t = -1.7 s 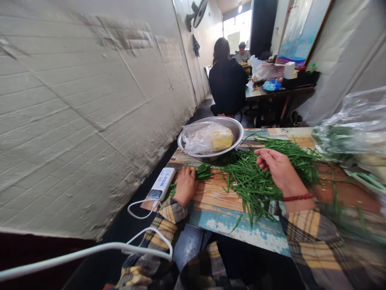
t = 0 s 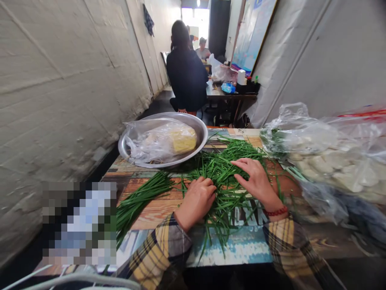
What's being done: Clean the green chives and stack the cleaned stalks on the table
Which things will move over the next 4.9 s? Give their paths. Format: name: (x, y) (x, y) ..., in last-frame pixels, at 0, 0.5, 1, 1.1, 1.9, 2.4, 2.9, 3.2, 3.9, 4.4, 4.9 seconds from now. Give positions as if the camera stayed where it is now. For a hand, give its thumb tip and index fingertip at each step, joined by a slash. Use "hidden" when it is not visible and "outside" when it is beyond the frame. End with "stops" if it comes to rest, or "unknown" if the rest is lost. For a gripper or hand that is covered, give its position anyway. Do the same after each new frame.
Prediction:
small bunch of chive stalks: hidden hidden hidden hidden hidden (210, 175) (212, 189) (197, 172) (221, 185) (224, 184) (214, 186)
left hand: (216, 194)/(217, 195) (210, 185)/(213, 186) (202, 174)/(205, 173) (202, 173)/(205, 173) (188, 168)/(192, 167) (198, 171)/(206, 173) (215, 182)/(218, 191) (198, 172)/(200, 180) (220, 196)/(217, 201) (220, 189)/(223, 185) (214, 178)/(220, 183)
right hand: (236, 175)/(231, 164) (248, 167)/(241, 161) (244, 168)/(237, 161) (244, 167)/(238, 161) (241, 170)/(233, 164) (240, 171)/(231, 166) (238, 172)/(229, 165) (247, 168)/(239, 161) (221, 177)/(212, 173) (227, 173)/(219, 175) (213, 185)/(211, 197)

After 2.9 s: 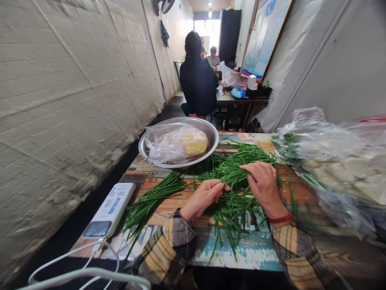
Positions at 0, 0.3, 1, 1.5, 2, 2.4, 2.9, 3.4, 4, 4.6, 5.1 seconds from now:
small bunch of chive stalks: (224, 189) (210, 172) (233, 186) (236, 186) (226, 187) (218, 179) (203, 185) (198, 183) (203, 187) stops
left hand: (227, 182)/(230, 192) (212, 172)/(212, 180) (232, 197)/(229, 202) (232, 190)/(235, 187) (226, 179)/(232, 184) (213, 170)/(216, 175) (203, 167)/(205, 170) (199, 165)/(201, 170) (208, 169)/(210, 173) (214, 174)/(214, 174) (211, 170)/(214, 175)
right hand: (250, 174)/(241, 167) (259, 171)/(251, 165) (234, 178)/(224, 174) (239, 174)/(231, 176) (225, 185)/(222, 198) (226, 189)/(221, 195) (268, 164)/(264, 167) (247, 178)/(244, 174) (242, 175)/(239, 186) (232, 184)/(228, 194) (231, 184)/(230, 197)

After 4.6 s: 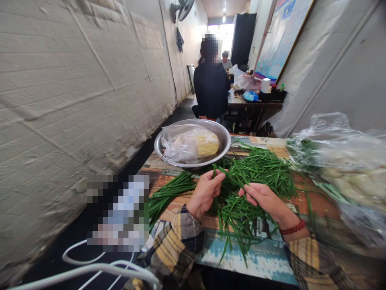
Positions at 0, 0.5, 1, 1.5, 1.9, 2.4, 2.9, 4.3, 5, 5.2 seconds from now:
small bunch of chive stalks: (215, 187) (216, 185) (210, 182) (219, 185) (220, 185) (226, 195) (224, 194) (217, 184) (225, 191) (221, 185)
left hand: (227, 175)/(226, 175) (224, 171)/(226, 176) (215, 166)/(218, 168) (229, 175)/(232, 176) (230, 175)/(232, 179) (245, 191)/(241, 198) (242, 189)/(240, 194) (228, 172)/(229, 176) (241, 184)/(240, 189) (230, 174)/(230, 183)
right hand: (244, 186)/(239, 197) (243, 186)/(242, 200) (247, 187)/(244, 182) (257, 178)/(254, 176) (255, 184)/(253, 185) (255, 179)/(248, 180) (255, 179)/(251, 179) (251, 183)/(244, 181) (245, 194)/(234, 180) (254, 180)/(246, 177)

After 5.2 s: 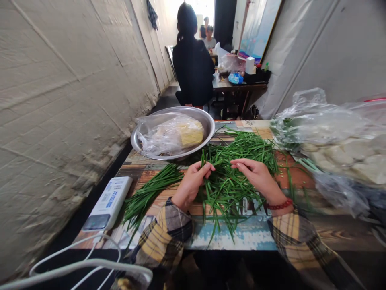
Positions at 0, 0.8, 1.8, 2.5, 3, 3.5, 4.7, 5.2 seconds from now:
small bunch of chive stalks: (204, 175) (207, 172) (204, 171) (203, 172) (200, 172) (197, 172) (199, 172) (194, 173)
handful of loose green chives: hidden hidden (250, 151) (261, 146) (241, 156) (237, 163) stops
left hand: (212, 163)/(214, 171) (216, 165)/(218, 172) (210, 162)/(216, 168) (209, 162)/(215, 168) (204, 159)/(209, 164) (202, 158)/(207, 162) (207, 162)/(213, 165) (202, 161)/(206, 161)
right hand: (237, 165)/(230, 163) (233, 169)/(229, 167) (251, 159)/(257, 147) (271, 151)/(270, 150) (253, 163)/(251, 158) (277, 150)/(269, 144) (292, 181)/(284, 173) (242, 181)/(236, 173)

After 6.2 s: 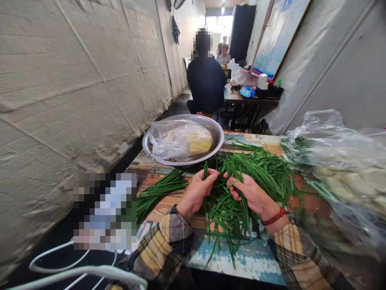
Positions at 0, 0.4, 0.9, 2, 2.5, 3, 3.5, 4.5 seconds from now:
left hand: (218, 173)/(218, 176) (220, 176)/(218, 177) (218, 174)/(218, 175) (210, 169)/(211, 174) (218, 175)/(215, 178) (207, 168)/(202, 173) (211, 170)/(210, 173) (219, 176)/(214, 180)
right hand: (229, 179)/(225, 179) (227, 180)/(225, 187) (227, 184)/(226, 180) (229, 181)/(228, 184) (227, 182)/(227, 183) (236, 176)/(234, 178) (228, 182)/(225, 178) (226, 184)/(221, 186)

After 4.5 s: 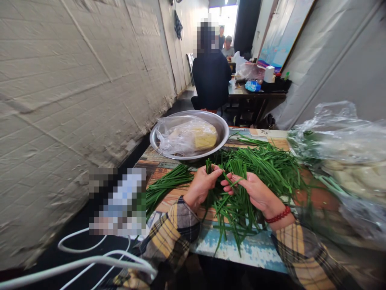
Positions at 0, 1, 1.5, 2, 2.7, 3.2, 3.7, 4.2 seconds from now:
small bunch of chive stalks: (209, 177) (204, 175) (209, 177) (208, 177) (205, 176) (210, 177) (202, 175) (211, 179)
handful of loose green chives: (242, 179) (246, 178) (243, 179) (243, 178) (244, 178) (245, 177) (253, 173) (245, 175)
left hand: (224, 169)/(219, 173) (213, 163)/(207, 168) (223, 170)/(221, 166) (223, 169)/(218, 171) (218, 165)/(214, 167) (225, 169)/(226, 168) (209, 159)/(211, 163) (230, 175)/(227, 172)
right hand: (231, 176)/(226, 178) (234, 175)/(233, 175) (231, 177)/(227, 179) (233, 176)/(228, 176) (233, 176)/(233, 176) (233, 176)/(233, 175) (241, 171)/(240, 169) (234, 173)/(233, 171)

